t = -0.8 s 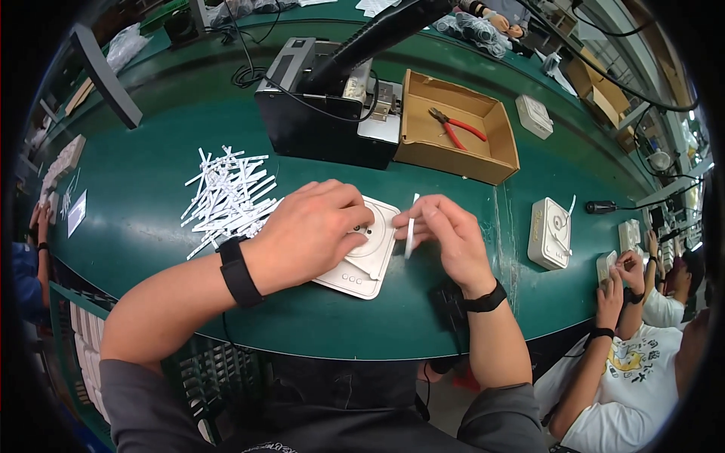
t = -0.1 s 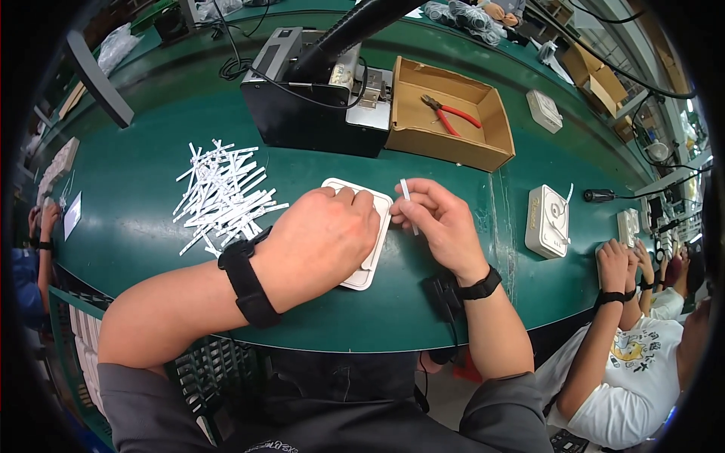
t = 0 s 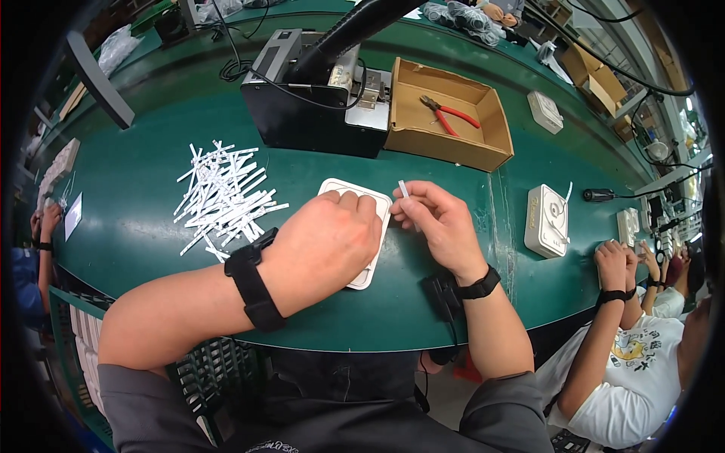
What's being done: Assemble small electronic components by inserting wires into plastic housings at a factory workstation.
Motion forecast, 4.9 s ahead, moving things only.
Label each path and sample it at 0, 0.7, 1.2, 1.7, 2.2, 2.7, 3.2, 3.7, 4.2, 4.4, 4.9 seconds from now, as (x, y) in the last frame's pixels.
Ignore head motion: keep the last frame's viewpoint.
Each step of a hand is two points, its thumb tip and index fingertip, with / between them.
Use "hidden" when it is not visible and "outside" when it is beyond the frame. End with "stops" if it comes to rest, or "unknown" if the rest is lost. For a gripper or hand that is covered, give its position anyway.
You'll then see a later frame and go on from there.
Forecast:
thin white LED strip: (408, 202) (384, 207) (394, 205) (401, 227) (403, 235) (401, 241) (388, 246) (378, 249) stops
white turntable-shaped plastic housing: (349, 233) (344, 247) (345, 254) (344, 253) (343, 253) (349, 263) stops
left hand: (349, 236)/(351, 227) (347, 224)/(343, 214) (348, 251)/(351, 234) (349, 246)/(360, 236) (345, 244)/(342, 232) (352, 257)/(354, 249) (355, 254)/(356, 246) stops
right hand: (404, 200)/(395, 190) (393, 212)/(384, 205) (403, 211)/(393, 204) (388, 231)/(386, 221) (385, 238)/(385, 227) (383, 247)/(383, 236) (384, 250)/(385, 239) (385, 250)/(384, 239) (385, 250)/(385, 239) (385, 251)/(384, 240) (386, 257)/(385, 247)

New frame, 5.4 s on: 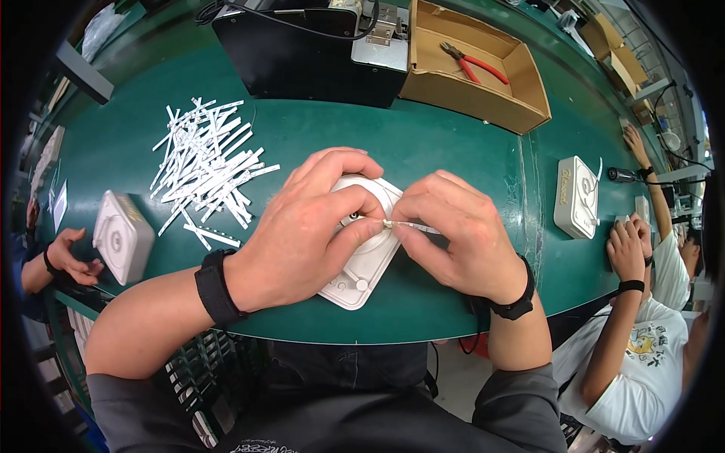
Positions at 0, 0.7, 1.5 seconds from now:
thin white LED strip: (417, 226) (410, 233) (415, 246)

